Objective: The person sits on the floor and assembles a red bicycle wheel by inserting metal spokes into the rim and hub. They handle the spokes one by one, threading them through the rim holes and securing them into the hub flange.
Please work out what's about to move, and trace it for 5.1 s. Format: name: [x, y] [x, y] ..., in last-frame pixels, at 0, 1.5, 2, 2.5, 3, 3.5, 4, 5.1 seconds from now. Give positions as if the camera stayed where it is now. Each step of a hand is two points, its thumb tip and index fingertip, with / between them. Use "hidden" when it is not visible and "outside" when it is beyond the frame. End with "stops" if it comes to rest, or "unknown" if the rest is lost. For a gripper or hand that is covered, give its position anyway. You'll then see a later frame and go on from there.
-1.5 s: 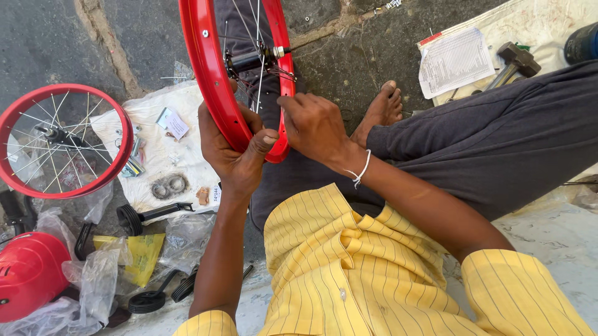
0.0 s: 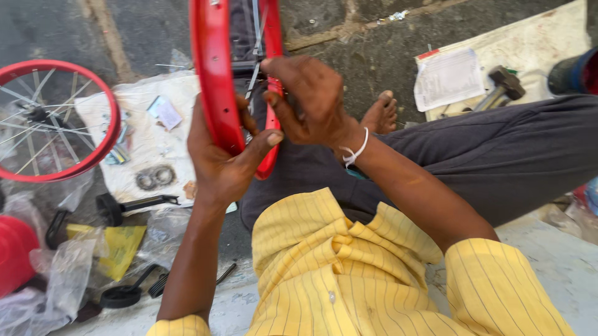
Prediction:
red bicycle wheel with black hub: [238, 65] [192, 84] [197, 87] [238, 93] [258, 89] [253, 87] [253, 83] [249, 89]
left hand: [281, 136]/[241, 105] [277, 146]/[243, 119] [279, 153]/[247, 123] [238, 145]/[214, 114] [205, 163]/[181, 131] [200, 158]/[176, 129] [191, 152]/[187, 133] [167, 161]/[183, 153]
right hand: [288, 82]/[285, 64] [233, 141]/[196, 113] [237, 145]/[208, 136] [253, 127]/[241, 122] [232, 151]/[218, 157] [234, 140]/[234, 149] [223, 139]/[224, 147] [205, 144]/[215, 147]

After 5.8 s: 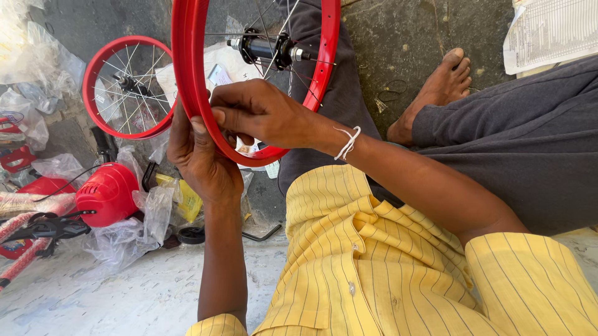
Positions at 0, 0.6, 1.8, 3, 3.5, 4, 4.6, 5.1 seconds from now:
red bicycle wheel with black hub: [259, 49] [262, 50] [265, 44] outside outside [239, 6] [242, 29] [247, 46]
left hand: [196, 121]/[190, 89] [192, 121]/[201, 93] [199, 113]/[199, 87] [298, 92]/[272, 87] [316, 79]/[288, 58] [298, 63]/[289, 47] [311, 87]/[289, 60] [221, 119]/[218, 87]
right hand: [216, 111]/[212, 120] [224, 95]/[234, 120] [221, 103]/[213, 111] unknown

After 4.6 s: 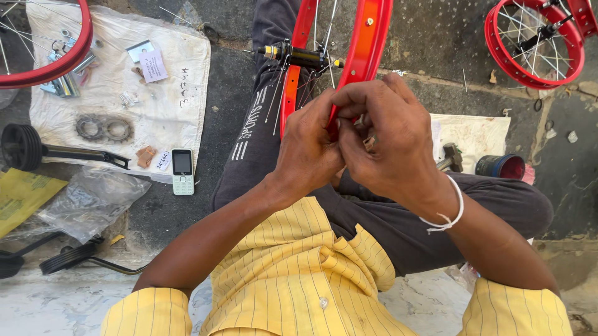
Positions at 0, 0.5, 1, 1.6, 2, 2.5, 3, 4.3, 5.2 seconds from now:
red bicycle wheel with black hub: [329, 58] [318, 72] [322, 73] [293, 68] [302, 74] [301, 72] [294, 72] [332, 78] [313, 69]
small silver spoke nipple: hidden hidden hidden [263, 132] [263, 135] [263, 140] [246, 143] [273, 138] hidden
left hand: [356, 131]/[352, 103] [274, 131]/[265, 93] [242, 128]/[222, 83] [248, 141]/[231, 92] [261, 144]/[245, 106] [255, 141]/[248, 102] [245, 145]/[225, 122] [261, 141]/[271, 132] [252, 142]/[254, 115]
right hand: [348, 122]/[344, 100] [294, 112]/[277, 107] [297, 138]/[269, 95] [343, 62]/[345, 52] [337, 60]/[339, 52] [337, 60]/[338, 55] [339, 62]/[340, 55] [290, 126]/[282, 118] [277, 129]/[267, 114]

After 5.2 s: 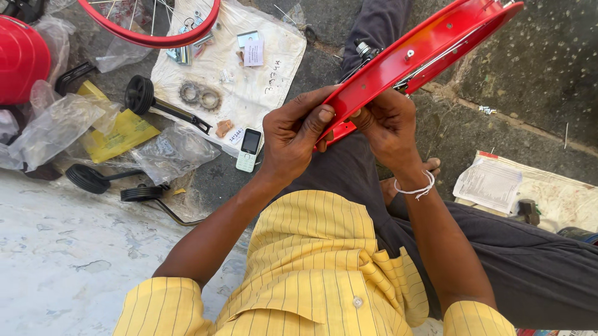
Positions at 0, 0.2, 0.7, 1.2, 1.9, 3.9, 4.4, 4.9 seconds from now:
red bicycle wheel with black hub: [406, 61] [403, 65] [393, 66] [396, 71] [397, 70] [391, 85] [413, 71] [442, 53]
left hand: [327, 112]/[337, 90] [324, 109]/[327, 87] [305, 111]/[311, 88] [306, 111]/[313, 88] [303, 107]/[307, 84] [382, 84]/[377, 76] unknown
right hand: [351, 111]/[347, 96] [341, 117]/[338, 96] [330, 112]/[340, 57] [329, 116]/[319, 88] [334, 116]/[335, 79] unknown

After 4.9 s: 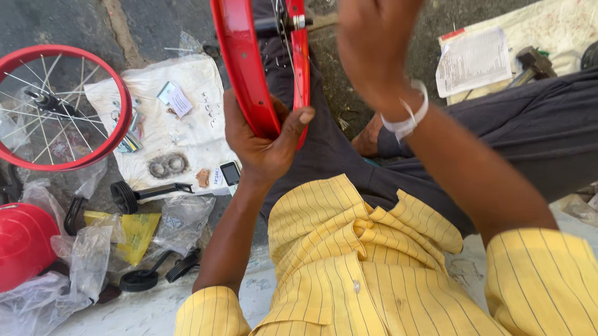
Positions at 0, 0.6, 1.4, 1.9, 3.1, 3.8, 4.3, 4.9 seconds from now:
red bicycle wheel with black hub: [263, 33] [267, 40] [268, 36] [242, 31] [229, 43] [217, 53] [248, 60] [262, 49]
left hand: [307, 114]/[272, 107] [309, 133]/[267, 96] [303, 114]/[269, 88] [296, 129]/[255, 101] [297, 104]/[261, 78] [291, 110]/[259, 77] [228, 126]/[209, 101] [214, 136]/[195, 110]
right hand: [334, 12]/[333, 18] [312, 88]/[311, 67] [298, 74]/[290, 48] [417, 7]/outside [272, 66]/[258, 29] [261, 98]/[236, 82] [254, 118]/[228, 106] [246, 119]/[215, 92]

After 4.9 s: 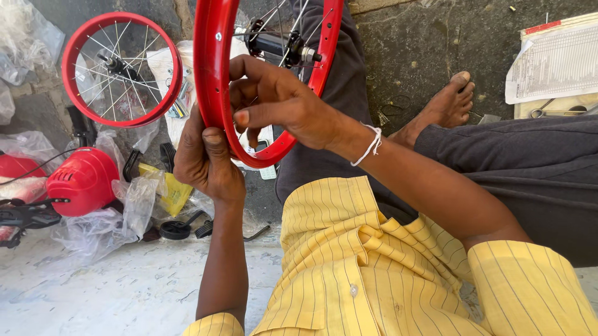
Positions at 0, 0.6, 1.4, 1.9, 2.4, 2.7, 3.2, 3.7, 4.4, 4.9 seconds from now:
red bicycle wheel with black hub: [269, 47] [267, 48] [264, 47] [266, 24] [286, 13] [287, 12] [298, 17] [291, 42] [277, 60] [281, 60]
left hand: [211, 132]/[198, 102] [210, 135]/[196, 102] [207, 129]/[191, 102] [304, 136]/[252, 105] [311, 114]/[276, 101] [328, 111]/[281, 75] [346, 89]/[321, 58] [315, 116]/[299, 87] [228, 150]/[250, 124] [238, 151]/[259, 125]
right hand: [240, 121]/[216, 88] [232, 116]/[214, 112] [249, 133]/[222, 110] [279, 95]/[228, 57] unknown

